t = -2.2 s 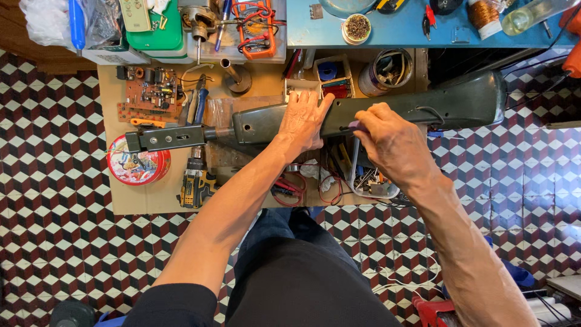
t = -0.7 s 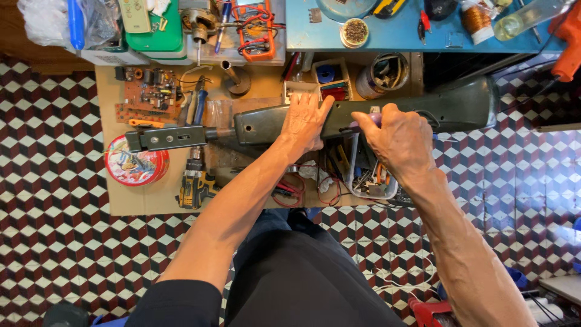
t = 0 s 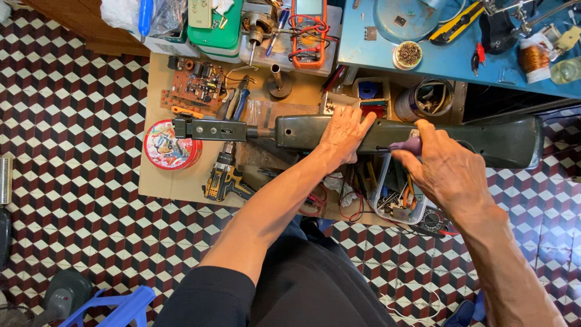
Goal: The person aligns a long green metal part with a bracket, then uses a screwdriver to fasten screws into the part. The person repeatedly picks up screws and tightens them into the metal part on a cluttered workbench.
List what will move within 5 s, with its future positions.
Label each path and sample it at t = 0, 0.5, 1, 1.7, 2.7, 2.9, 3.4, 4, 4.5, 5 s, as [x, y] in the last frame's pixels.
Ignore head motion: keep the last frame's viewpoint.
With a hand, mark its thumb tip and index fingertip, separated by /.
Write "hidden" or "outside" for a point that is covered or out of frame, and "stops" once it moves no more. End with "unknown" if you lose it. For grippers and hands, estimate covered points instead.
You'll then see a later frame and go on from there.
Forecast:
purple-handled screwdriver: [406, 145] [411, 146] [399, 143] [407, 142] [409, 140] [401, 139] [411, 139] [412, 144] [415, 148] [507, 208]
left hand: [348, 155]/[371, 114] [353, 157]/[374, 114] [373, 150]/[385, 118] [372, 152]/[385, 122] [370, 147]/[386, 118] [381, 139]/[383, 118] [384, 139]/[390, 118] [375, 150]/[386, 124] [374, 155]/[388, 124] [377, 158]/[393, 111]
right hand: [400, 155]/[418, 136] [403, 149]/[423, 142] [395, 150]/[406, 146] [396, 149]/[415, 147] [399, 140]/[414, 146] [392, 138]/[409, 146] [397, 138]/[413, 146] [401, 140]/[420, 149] [404, 143]/[428, 140] [561, 244]/[547, 240]

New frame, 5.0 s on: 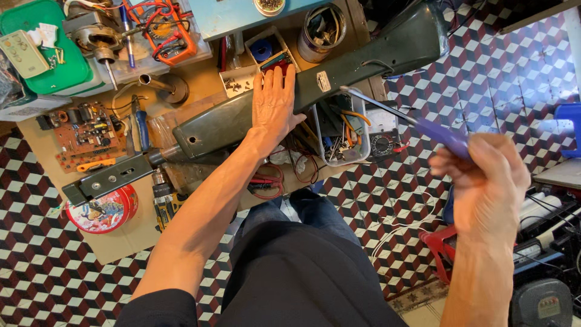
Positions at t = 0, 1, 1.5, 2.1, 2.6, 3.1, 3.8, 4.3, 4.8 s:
purple-handled screwdriver: [422, 125] [389, 161] [380, 142] [381, 144] [379, 167] [411, 180] [410, 146] [396, 145] [392, 138]
brown square plate with clump of metal bits: hidden hidden hidden hidden [351, 121] [329, 142] [378, 151] [368, 156] [367, 146]
left hand: [303, 119]/[291, 65] [325, 139]/[317, 131] [333, 144]/[331, 151] [330, 133]/[332, 138] [356, 140]/[351, 140] [327, 163]/[321, 162] [330, 135]/[315, 124] [336, 136]/[329, 121] [335, 143]/[323, 124]
right hand: [478, 142]/[469, 140] [397, 179]/[392, 177] [378, 148]/[380, 143] [377, 151]/[380, 140] [374, 172]/[370, 170] [401, 185]/[401, 189] [393, 147]/[394, 144] [381, 151]/[382, 148] [378, 142]/[380, 146]

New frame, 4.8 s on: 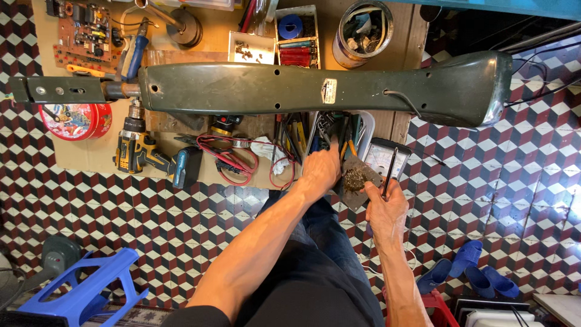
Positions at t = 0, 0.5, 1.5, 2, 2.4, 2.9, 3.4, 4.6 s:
purple-handled screwdriver: [386, 186] [381, 181] [378, 181] [382, 182] [382, 181] [384, 180] [384, 180] [373, 174]
brown square plate with clump of metal bits: [356, 181] [355, 176] [352, 178] [356, 178] [356, 178] [359, 177] [358, 178] [349, 159]
left hand: [332, 160]/[330, 135] [330, 147]/[316, 124] [321, 172]/[308, 155] [325, 159]/[322, 148] [323, 148]/[325, 141] [326, 137]/[333, 140] [327, 135]/[329, 135] [322, 140]/[330, 141]
right hand: [368, 182]/[370, 187] [365, 177]/[367, 180] [366, 180]/[369, 180] [369, 180]/[371, 179] [370, 179]/[373, 176] [370, 178]/[372, 178] [371, 179]/[371, 179] [357, 168]/[359, 165]

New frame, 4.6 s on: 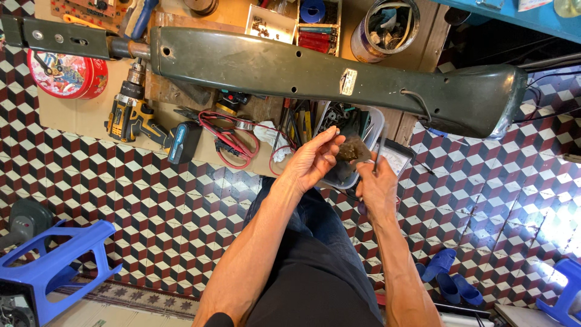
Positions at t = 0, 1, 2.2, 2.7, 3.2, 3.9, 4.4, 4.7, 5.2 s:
purple-handled screwdriver: [375, 170] [355, 179] [336, 141] [300, 117] [289, 112] [316, 131] [344, 109] [339, 80] [325, 54]
brown square plate with clump of metal bits: [350, 153] [342, 153] [337, 159] stops
small silver screw: [337, 131] hidden hidden [288, 68] [278, 53] [307, 83] [290, 44] [283, 33] [278, 25]
left hand: [329, 130]/[335, 132] [294, 47]/[294, 37] [288, 53]/[301, 46] [272, 57]/[288, 48] [267, 54]/[287, 50] [300, 89]/[320, 96] [303, 75]/[318, 79] stops
right hand: [360, 162]/[362, 159] [340, 175]/[344, 165] [331, 160]/[332, 145] [295, 132]/[306, 118] [283, 130]/[286, 124] [314, 145]/[324, 137] [352, 127]/[378, 111] [351, 95]/[371, 83] [331, 69]/[350, 55]

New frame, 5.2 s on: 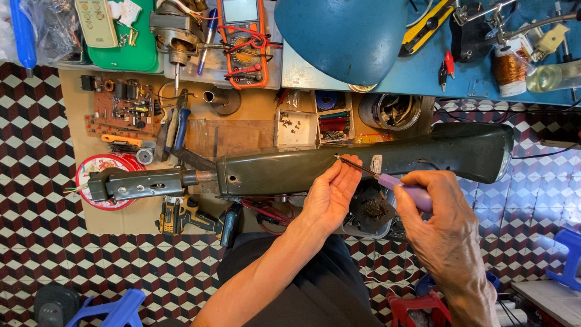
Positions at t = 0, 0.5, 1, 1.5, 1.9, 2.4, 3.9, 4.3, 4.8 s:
purple-handled screwdriver: [385, 180] [371, 170] [356, 165] [350, 166] [347, 167] [355, 171] [349, 169] [342, 164] [341, 163]
left hand: [335, 161]/[346, 157] [338, 166]/[344, 153] [329, 178]/[327, 158] [325, 196]/[323, 154] [323, 194]/[320, 152] [327, 193]/[329, 151] [320, 202]/[318, 149] [290, 199]/[294, 155] [291, 195]/[294, 153]
right hand: [395, 193]/[406, 180] [379, 181]/[387, 169] [356, 170]/[365, 162] [348, 167]/[358, 159] [343, 171]/[356, 159] [344, 167]/[363, 164] [347, 180]/[359, 161] [341, 165]/[356, 163] [350, 173]/[360, 160]

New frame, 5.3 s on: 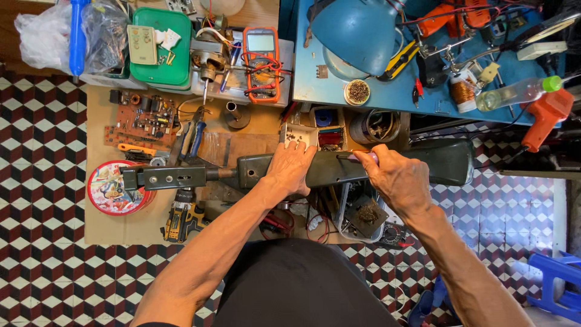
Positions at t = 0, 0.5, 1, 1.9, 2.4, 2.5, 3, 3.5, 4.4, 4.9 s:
purple-handled screwdriver: [361, 157] [367, 157] [371, 159] [362, 149] [353, 152] [349, 154] [348, 155] [347, 155] [347, 157] [348, 152]
left hand: [306, 193]/[311, 152] [309, 195]/[313, 151] [349, 163]/[349, 157] [348, 159]/[353, 147] [340, 159]/[343, 151] [339, 161]/[345, 150] [312, 192]/[305, 153] stops
right hand: [362, 161]/[374, 156] [363, 159]/[385, 164] [363, 159]/[380, 163] [357, 152]/[368, 149] [362, 167]/[355, 153] [356, 162]/[357, 152] [367, 164]/[357, 151] [348, 155]/[357, 166] [368, 169]/[354, 152] [372, 169]/[353, 148]

